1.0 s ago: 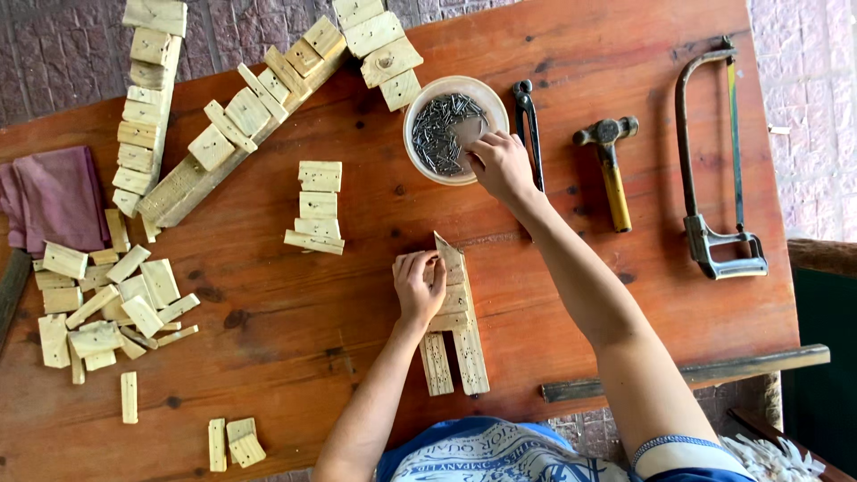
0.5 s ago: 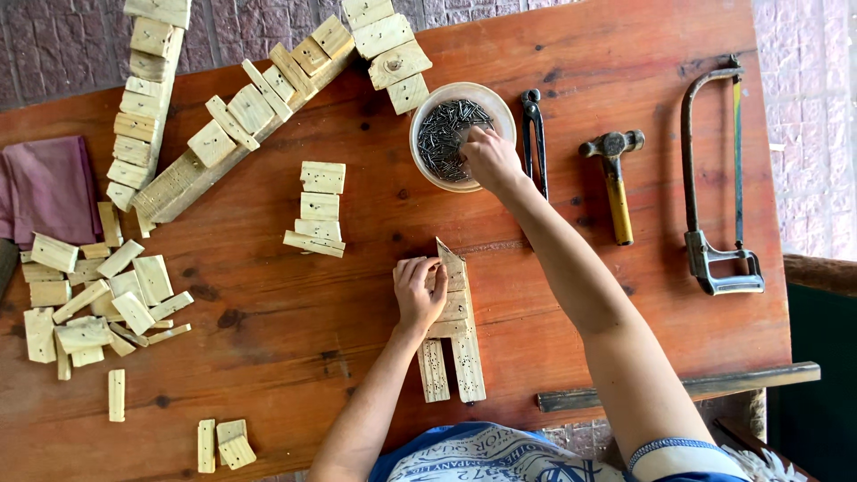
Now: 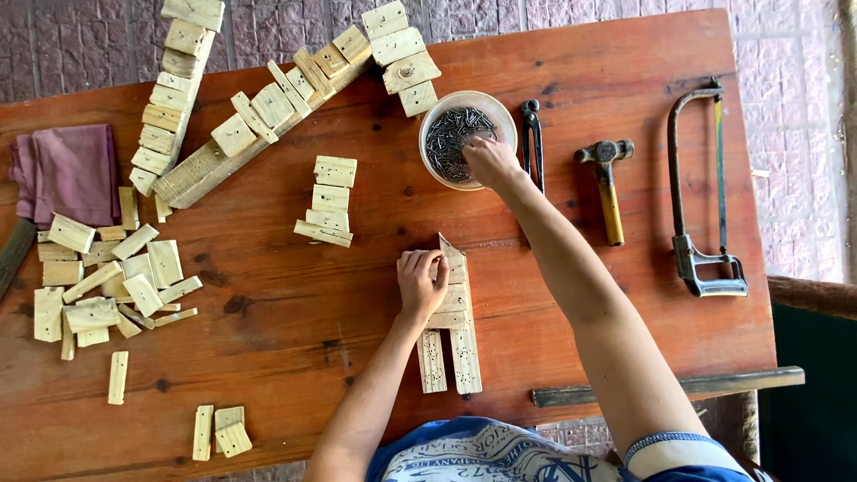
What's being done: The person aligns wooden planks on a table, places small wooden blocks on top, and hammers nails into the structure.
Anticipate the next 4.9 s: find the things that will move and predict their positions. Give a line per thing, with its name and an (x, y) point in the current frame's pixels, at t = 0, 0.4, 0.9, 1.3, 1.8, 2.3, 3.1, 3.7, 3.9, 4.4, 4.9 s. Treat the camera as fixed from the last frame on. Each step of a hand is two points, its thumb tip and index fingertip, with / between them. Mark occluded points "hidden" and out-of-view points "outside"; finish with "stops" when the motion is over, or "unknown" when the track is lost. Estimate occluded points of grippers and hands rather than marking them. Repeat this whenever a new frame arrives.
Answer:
small pale wooden block: (447, 320) (447, 320) (447, 320) (447, 320) (447, 320) (422, 341) (276, 426) stops
long dark wooden stick: (676, 387) (676, 387) (676, 387) (676, 387) (676, 387) (676, 387) (676, 387) (676, 387) (676, 387) (670, 395) (654, 387)
left hand: (444, 260)/(443, 255) (443, 262)/(443, 260) (441, 261)/(442, 259) (441, 269)/(442, 267) (430, 332)/(412, 316) (409, 358)/(394, 347) (277, 479)/(265, 467) (464, 417)/(465, 412) (592, 417)/(592, 413) (724, 433)/(717, 406) (745, 420)/(754, 390)
right hand: (470, 172)/(468, 160) (469, 166)/(469, 164) (470, 164)/(472, 161) (468, 166)/(471, 161) (475, 286)/(473, 288) (444, 352)/(444, 339) (301, 431)/(294, 409) (493, 412)/(488, 401) (601, 419)/(597, 409) (750, 433)/(748, 424) (798, 386)/(802, 376)

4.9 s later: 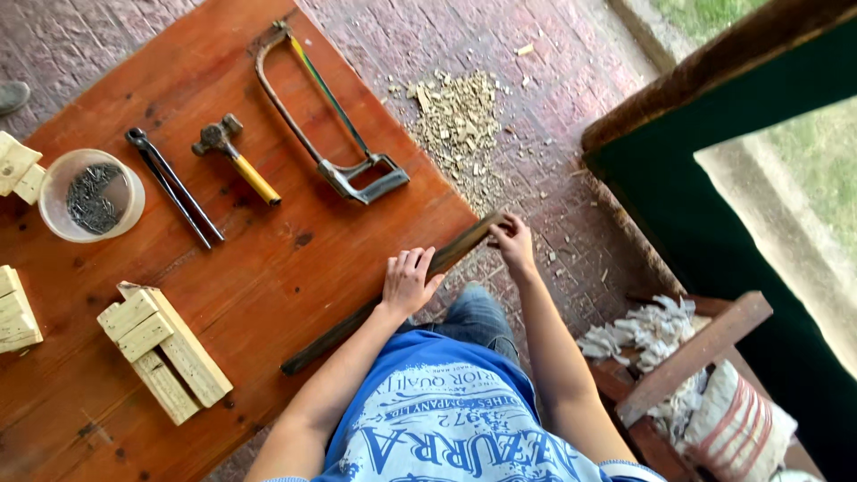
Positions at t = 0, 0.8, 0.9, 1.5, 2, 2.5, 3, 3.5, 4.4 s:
long dark wooden stick: (395, 292) (386, 284) (386, 285) (369, 289) (376, 290) (387, 285) (386, 282) (377, 279) (378, 279)
metal hacksaw: (321, 118) (321, 118) (321, 118) (321, 118) (326, 110) (430, 98) (510, 142) (492, 145) (479, 155)
left hand: (441, 277)/(432, 249) (477, 220)/(463, 208) (484, 219)/(465, 208) (467, 215)/(457, 210) (471, 214)/(459, 208) (476, 205)/(465, 204) (469, 193)/(464, 199) (461, 192)/(454, 202) (454, 186)/(448, 201)
right hand: (490, 222)/(499, 210) (480, 211)/(481, 201) (479, 206)/(480, 192) (374, 202)/(357, 184) (378, 199)/(375, 179) (475, 167)/(485, 158) (542, 197)/(552, 211) (531, 206)/(542, 221) (517, 218)/(527, 229)

